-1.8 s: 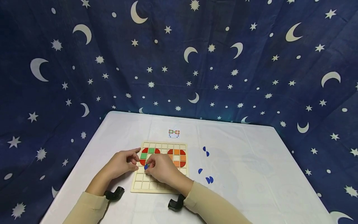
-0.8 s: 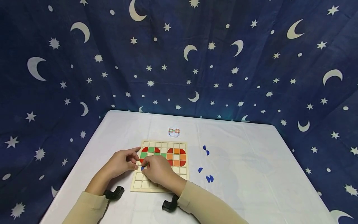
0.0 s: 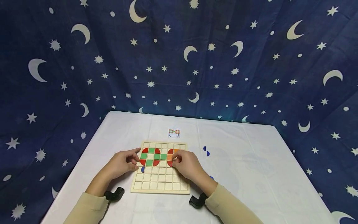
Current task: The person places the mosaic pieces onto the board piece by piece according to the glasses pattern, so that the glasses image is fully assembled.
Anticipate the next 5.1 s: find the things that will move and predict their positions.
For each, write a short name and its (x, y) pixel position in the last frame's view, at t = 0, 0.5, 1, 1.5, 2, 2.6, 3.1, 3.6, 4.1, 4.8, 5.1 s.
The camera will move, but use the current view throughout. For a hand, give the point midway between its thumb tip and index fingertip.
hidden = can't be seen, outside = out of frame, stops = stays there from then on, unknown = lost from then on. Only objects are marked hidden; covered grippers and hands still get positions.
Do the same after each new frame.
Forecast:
blue semicircle mosaic piece: (205, 148) (205, 148) (205, 148) (203, 147) (198, 151) (189, 157) (172, 166) (153, 171) (145, 171) (141, 175) (141, 176)
right hand: (173, 163) (196, 155) (206, 149) (202, 149) (198, 154) (189, 159) (172, 168) (153, 174) (145, 175) (141, 179) (141, 179)

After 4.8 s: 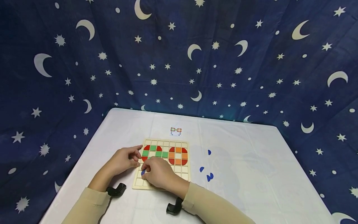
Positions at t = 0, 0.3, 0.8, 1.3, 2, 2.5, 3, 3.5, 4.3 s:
blue semicircle mosaic piece: (201, 169) (201, 169) (201, 169) (201, 169) (202, 169) (202, 168) (199, 168) (183, 171) (149, 181)
right hand: (143, 176) (143, 176) (143, 177) (153, 174) (188, 171) (202, 172) (199, 172) (182, 173) (148, 185)

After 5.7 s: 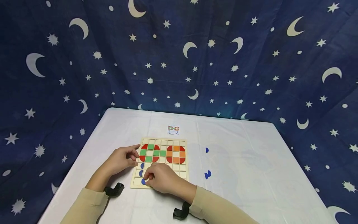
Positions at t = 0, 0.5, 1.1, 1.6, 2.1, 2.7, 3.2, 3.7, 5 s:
blue semicircle mosaic piece: (207, 150) (207, 150) (207, 150) (207, 150) (207, 150) (201, 152) (188, 163) (182, 167) (181, 167)
right hand: (146, 184) (150, 181) (174, 172) (199, 161) (209, 151) (201, 155) (188, 167) (183, 170) (210, 171)

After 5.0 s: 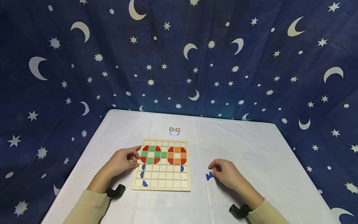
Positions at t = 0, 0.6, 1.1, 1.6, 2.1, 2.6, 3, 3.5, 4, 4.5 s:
blue semicircle mosaic piece: (211, 174) (207, 173) (194, 173) (183, 175) stops
blue semicircle mosaic piece: (208, 177) (208, 177) (208, 177) (208, 177) (208, 177) (208, 177) (208, 177) (208, 177) (202, 175) (188, 179)
right hand: (212, 172) (208, 177) (194, 176) (183, 179) (185, 179) (186, 178) (197, 176) (206, 177) (203, 179) (189, 182)

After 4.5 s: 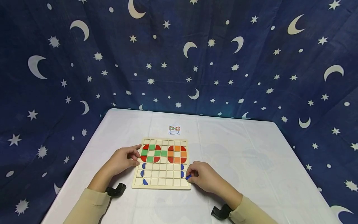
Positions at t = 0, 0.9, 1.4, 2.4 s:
blue semicircle mosaic piece: (189, 177) (176, 182) stops
right hand: (189, 181) (177, 185) (181, 183) (182, 182)

